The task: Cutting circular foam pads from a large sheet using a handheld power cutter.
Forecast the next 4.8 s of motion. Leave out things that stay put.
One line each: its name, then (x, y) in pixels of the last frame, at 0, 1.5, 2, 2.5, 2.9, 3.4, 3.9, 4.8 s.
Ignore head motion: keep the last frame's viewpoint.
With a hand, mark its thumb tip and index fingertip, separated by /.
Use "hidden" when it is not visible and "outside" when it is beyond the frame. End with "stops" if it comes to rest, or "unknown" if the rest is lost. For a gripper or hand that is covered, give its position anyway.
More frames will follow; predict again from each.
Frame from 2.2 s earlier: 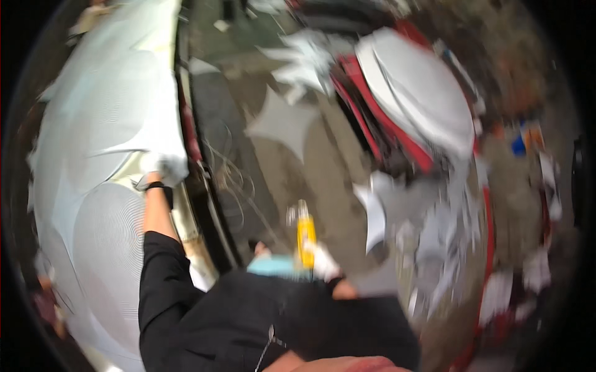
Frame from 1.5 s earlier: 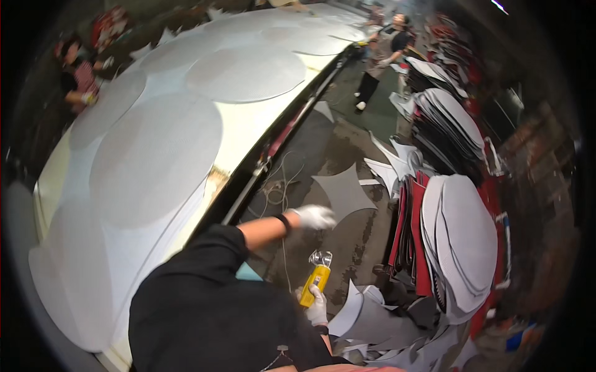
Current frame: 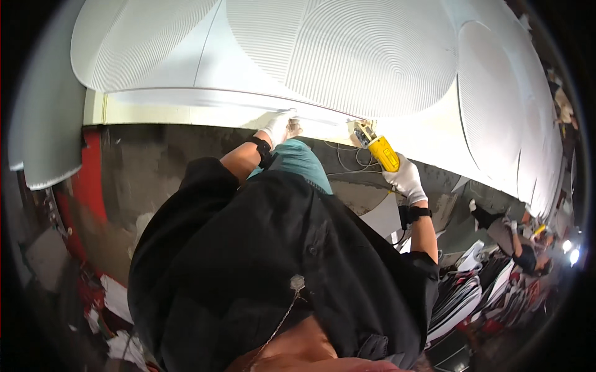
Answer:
yellow electric rotary cutter: (380, 151) (379, 115) (399, 121) (416, 140) (410, 138) (404, 121) (397, 108) (398, 210)
left hand: (296, 107)/(299, 110) (265, 73)/(253, 71) (297, 50)/(271, 37) unknown
right hand: (390, 168)/(396, 152) (382, 134)/(380, 126) (395, 138)/(393, 133) (409, 151)/(405, 146) (402, 146)/(399, 140) (395, 121)/(391, 117) (394, 105)/(392, 100) (394, 217)/(395, 200)

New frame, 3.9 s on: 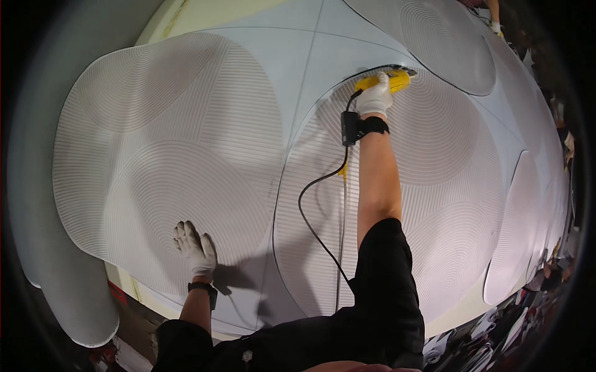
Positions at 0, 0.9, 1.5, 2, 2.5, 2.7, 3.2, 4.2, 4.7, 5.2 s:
yellow electric rotary cutter: (388, 82) (424, 214) outside outside outside outside outside (126, 302) (127, 291) (155, 297)
round grey ribbed foam pad: (172, 158) (172, 158) (172, 158) (172, 158) (172, 158) (171, 155) (165, 178) (139, 209) (131, 209) (100, 212)
long grey foam offcut strip: (261, 302) (261, 302) (261, 302) (261, 302) (261, 302) (262, 277) (255, 285) (256, 286) (265, 290) (245, 298)
left hand: (206, 235)/(188, 222) (184, 226)/(169, 213) (191, 199)/(184, 181) (132, 228)/(126, 227) (118, 201)/(114, 201) (110, 188)/(117, 188) (109, 185)/(117, 185) (115, 229)/(123, 235) (110, 229)/(123, 238) (91, 216)/(106, 237)
right hand: (383, 72)/(381, 78) (420, 228)/(416, 203) outside outside outside outside (125, 370)/(137, 367) (119, 302)/(125, 304) (121, 289)/(127, 287) (149, 293)/(155, 293)

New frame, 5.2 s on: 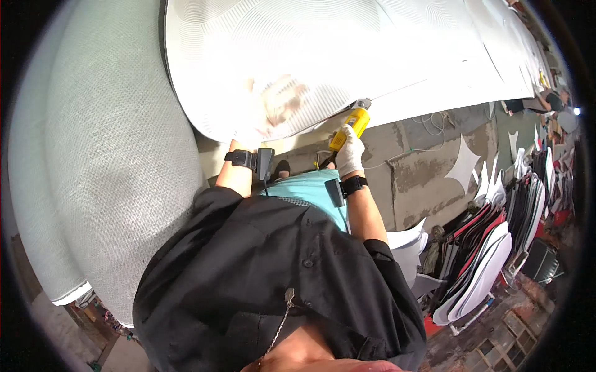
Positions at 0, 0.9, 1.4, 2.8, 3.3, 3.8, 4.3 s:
yellow electric rotary cutter: (352, 126) (391, 61) (389, 56) (407, 231) (389, 244) (387, 256) (410, 243)
round grey ribbed foam pad: (270, 60) (317, 9) stops
long grey foam offcut strip: (410, 74) (410, 74) (410, 74) (388, 72) (413, 53) (465, 333) hidden
left hand: (250, 78)/(294, 80) (298, 49)/(277, 43) (299, 50)/(277, 44) (366, 98)/(373, 83) (427, 58)/(421, 54) (450, 301)/(457, 296) (393, 97)/(383, 78)
right hand: (346, 126)/(343, 128) (385, 72)/(390, 71) (382, 65)/(387, 64) (406, 237)/(398, 225) (390, 248)/(386, 237) (388, 263)/(385, 253) (414, 246)/(410, 237)

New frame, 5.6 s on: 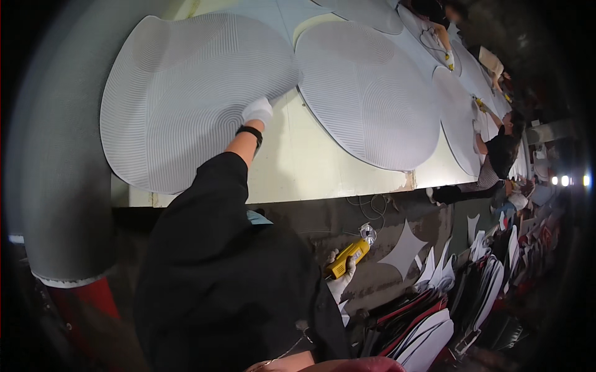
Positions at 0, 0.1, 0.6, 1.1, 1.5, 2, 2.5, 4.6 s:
yellow electric rotary cutter: (352, 254) (353, 253) (358, 247) (350, 253) (358, 250) (348, 233) (341, 220) (329, 83)
round grey ribbed foam pad: (191, 98) (187, 96) (218, 169) (211, 173) (224, 176) (230, 181) (227, 183) (317, 114)
star-shaped grey foam offcut: (279, 13) (279, 13) (350, 66) (361, 128) (366, 126) stops
left hand: (267, 105)/(265, 104) (258, 90)/(257, 89) (248, 234)/(252, 227) (218, 268)/(217, 268) (278, 219)/(269, 208) (315, 218)/(314, 197) (312, 224)/(311, 201) (274, 160)/(259, 146)
right hand: (355, 259)/(347, 252) (357, 257)/(348, 250) (362, 252)/(351, 245) (350, 262)/(341, 254) (356, 261)/(351, 254) (341, 250)/(346, 243) (334, 234)/(340, 227) (332, 93)/(323, 93)

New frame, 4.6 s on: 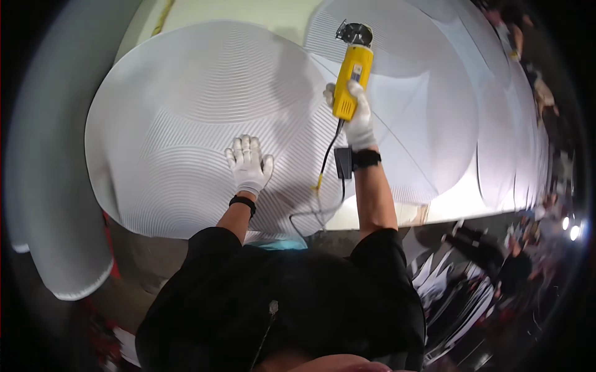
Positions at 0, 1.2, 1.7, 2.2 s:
yellow electric rotary cutter: (353, 76) (321, 277) (345, 252) (346, 176)
round grey ribbed foam pad: (214, 130) (214, 130) (214, 130) (297, 85)
star-shaped grey foam offcut: (391, 130) (426, 269) hidden hidden
left hand: (272, 156)/(256, 138) (389, 281)/(395, 284) (382, 187)/(384, 182) (291, 87)/(284, 71)
right hand: (354, 92)/(344, 87) (318, 278)/(314, 272) (342, 253)/(339, 249) (341, 180)/(340, 180)

